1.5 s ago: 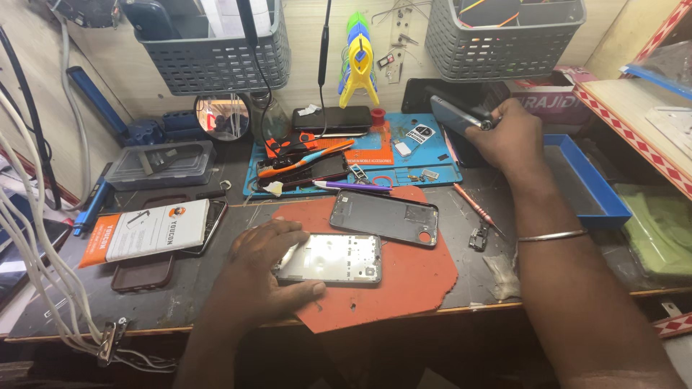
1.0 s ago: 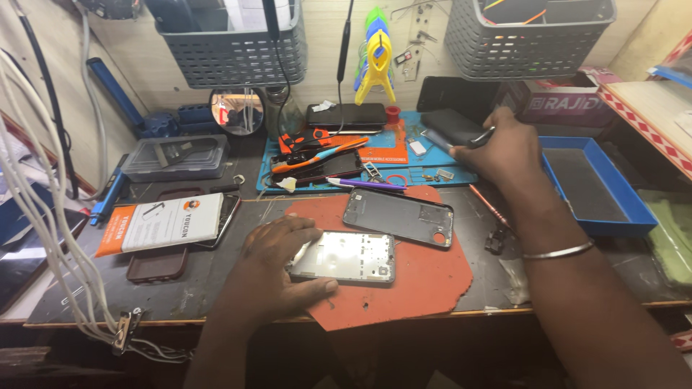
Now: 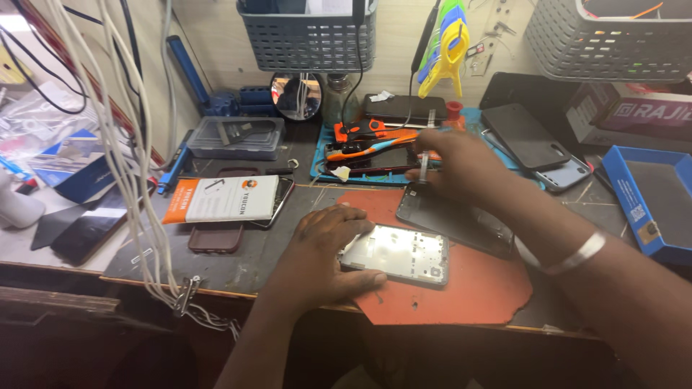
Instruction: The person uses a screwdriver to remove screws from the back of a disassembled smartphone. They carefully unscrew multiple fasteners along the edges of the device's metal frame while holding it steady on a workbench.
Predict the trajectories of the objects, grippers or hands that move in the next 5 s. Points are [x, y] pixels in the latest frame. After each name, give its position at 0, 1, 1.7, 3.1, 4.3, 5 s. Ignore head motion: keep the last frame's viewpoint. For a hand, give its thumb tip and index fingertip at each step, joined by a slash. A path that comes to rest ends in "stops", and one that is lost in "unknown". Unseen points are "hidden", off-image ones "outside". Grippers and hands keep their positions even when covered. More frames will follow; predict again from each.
silver precision screwdriver: [425, 160] [466, 162] [467, 197] [422, 234] [447, 212] [463, 211]
cracked black phone screen: [373, 161] [426, 145] [434, 154] stops
left hand: [376, 282]/[367, 227] [374, 285]/[364, 232] [378, 297]/[372, 249] [373, 290]/[366, 249] [375, 292]/[366, 252] [375, 284]/[363, 249]
right hand: [409, 180]/[420, 154] [476, 153]/[465, 138] [442, 213]/[437, 201] [407, 253]/[406, 238] [416, 239]/[417, 230] [441, 235]/[433, 226]

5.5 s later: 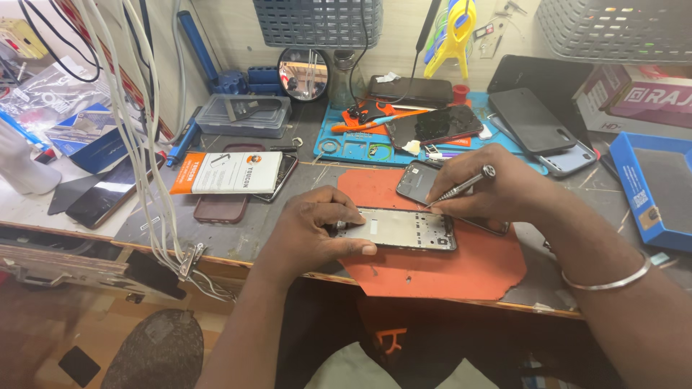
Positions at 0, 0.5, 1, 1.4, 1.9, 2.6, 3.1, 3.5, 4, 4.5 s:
smartphone metal frame: [397, 229] [398, 229] [397, 228] [398, 227] [398, 228] [389, 230] [357, 220] [362, 220] [344, 210] [358, 224]
silver precision screwdriver: [462, 187] [470, 191] [467, 191] [473, 189] [476, 186] [456, 190] [440, 190] [445, 185] [440, 220] [443, 194]
left hand: [370, 256]/[359, 223] [369, 255]/[357, 225] [368, 253]/[357, 223] [369, 254]/[358, 222] [369, 253]/[358, 221] [363, 261]/[356, 210] [354, 252]/[304, 171] [356, 249]/[318, 186] [331, 230]/[292, 184] [356, 253]/[320, 194]
right hand: [441, 212]/[434, 203] [449, 215]/[436, 202] [443, 215]/[434, 202] [451, 214]/[446, 203] [453, 212]/[448, 204] [428, 216]/[421, 201] [415, 202]/[406, 188] [426, 201]/[430, 190] [429, 243]/[420, 210] [429, 210]/[430, 198]

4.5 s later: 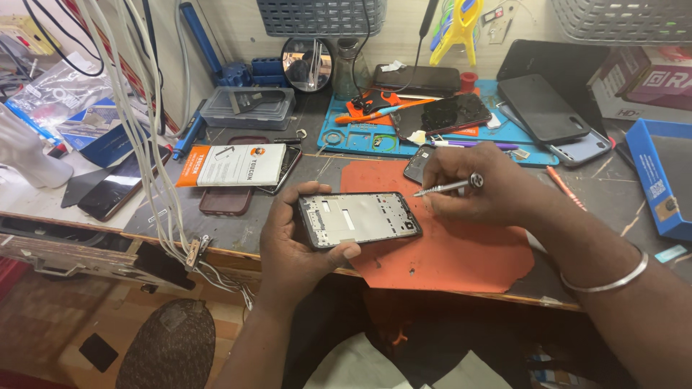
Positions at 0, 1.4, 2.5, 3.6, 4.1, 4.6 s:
smartphone metal frame: [360, 218] [365, 228] [380, 229] [382, 228] [380, 227] [377, 224]
silver precision screwdriver: [449, 187] [431, 202] [400, 202] [381, 206] [383, 205] [377, 204]
left hand: [358, 248]/[321, 188] [336, 234]/[325, 183] [347, 234]/[343, 185] [348, 235]/[343, 186] [346, 231]/[340, 178] [336, 227]/[334, 185]
right hand: [433, 203]/[434, 191] [414, 223]/[411, 207] [392, 216]/[387, 203] [374, 218]/[371, 205] [375, 216]/[372, 205] [363, 214]/[360, 202]

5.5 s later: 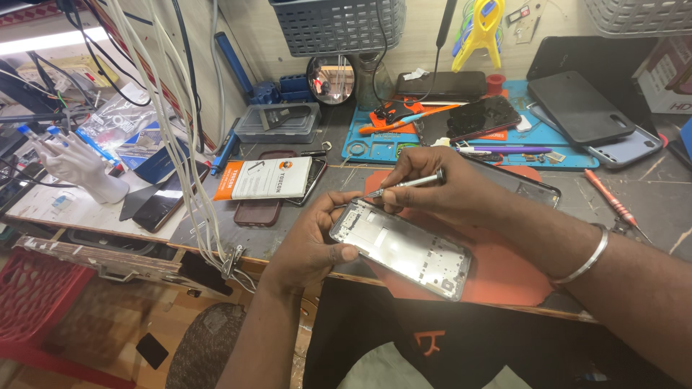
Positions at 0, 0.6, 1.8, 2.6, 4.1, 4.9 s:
smartphone metal frame: [401, 250] [402, 264] [403, 251] [398, 248] [397, 234] [395, 232]
silver precision screwdriver: [407, 184] [398, 184] [397, 190] [397, 188] [395, 207] [391, 204]
left hand: [353, 252]/[364, 197] [348, 259]/[367, 203] [355, 254]/[364, 195] [351, 248]/[362, 194] [358, 240]/[355, 191] [357, 238]/[353, 191]
right hand: [387, 198]/[390, 194] [386, 187]/[392, 184] [378, 208]/[380, 204] [382, 202]/[378, 197] [370, 220]/[374, 208] [368, 218]/[372, 208]

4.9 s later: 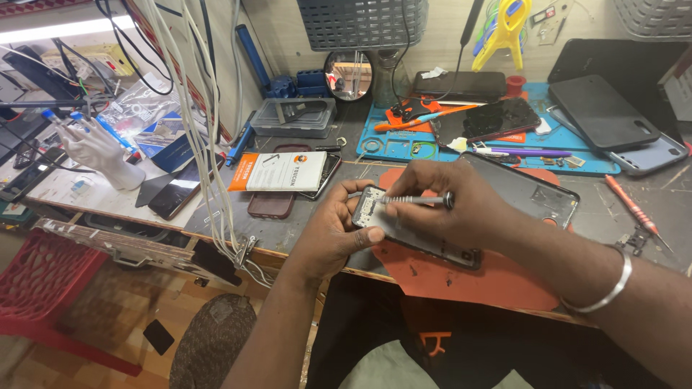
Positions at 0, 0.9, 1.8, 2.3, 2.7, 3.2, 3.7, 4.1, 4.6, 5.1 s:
silver precision screwdriver: [414, 200] [412, 216] [411, 211] [427, 174] [422, 181] [422, 182] [447, 184] [450, 189] [441, 196] [429, 197]
right hand: [391, 213]/[394, 203] [391, 232]/[392, 220] [392, 226]/[393, 213] [404, 185]/[407, 179] [400, 193]/[400, 184] [402, 195]/[405, 188] [430, 199]/[430, 190] [436, 207]/[435, 195] [428, 211]/[421, 195] [416, 211]/[408, 193]

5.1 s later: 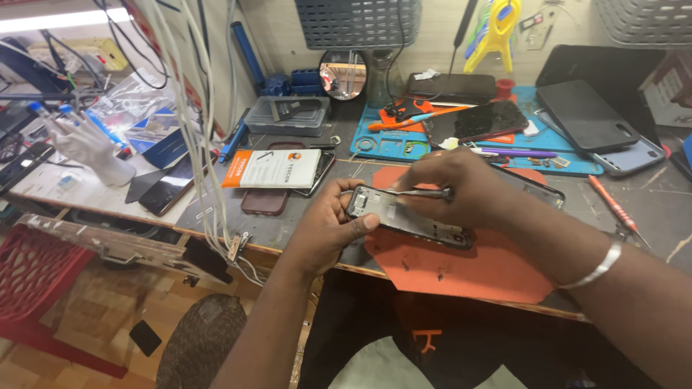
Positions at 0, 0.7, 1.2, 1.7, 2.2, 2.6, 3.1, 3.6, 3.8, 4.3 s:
smartphone metal frame: [410, 217] [409, 221] [410, 221] [411, 222] [412, 219] [411, 220] [411, 219] [412, 218] [412, 219] [396, 208]
silver precision screwdriver: [421, 193] [426, 193] [428, 194] [435, 193] [438, 191] [437, 189] [438, 189] [441, 189] [429, 191] [456, 179]
left hand: [374, 218]/[368, 186] [373, 221]/[366, 183] [373, 223]/[367, 183] [375, 224]/[367, 183] [375, 223]/[367, 183] [376, 225]/[367, 182] [375, 224]/[368, 183] [377, 224]/[367, 182] [377, 225]/[365, 182] [362, 213]/[349, 175]
right hand: [408, 207]/[401, 190] [413, 206]/[407, 191] [417, 208]/[411, 194] [423, 207]/[418, 195] [425, 204]/[419, 191] [421, 203]/[418, 191] [421, 203]/[417, 190] [423, 204]/[419, 190] [414, 205]/[410, 190] [439, 195]/[437, 187]

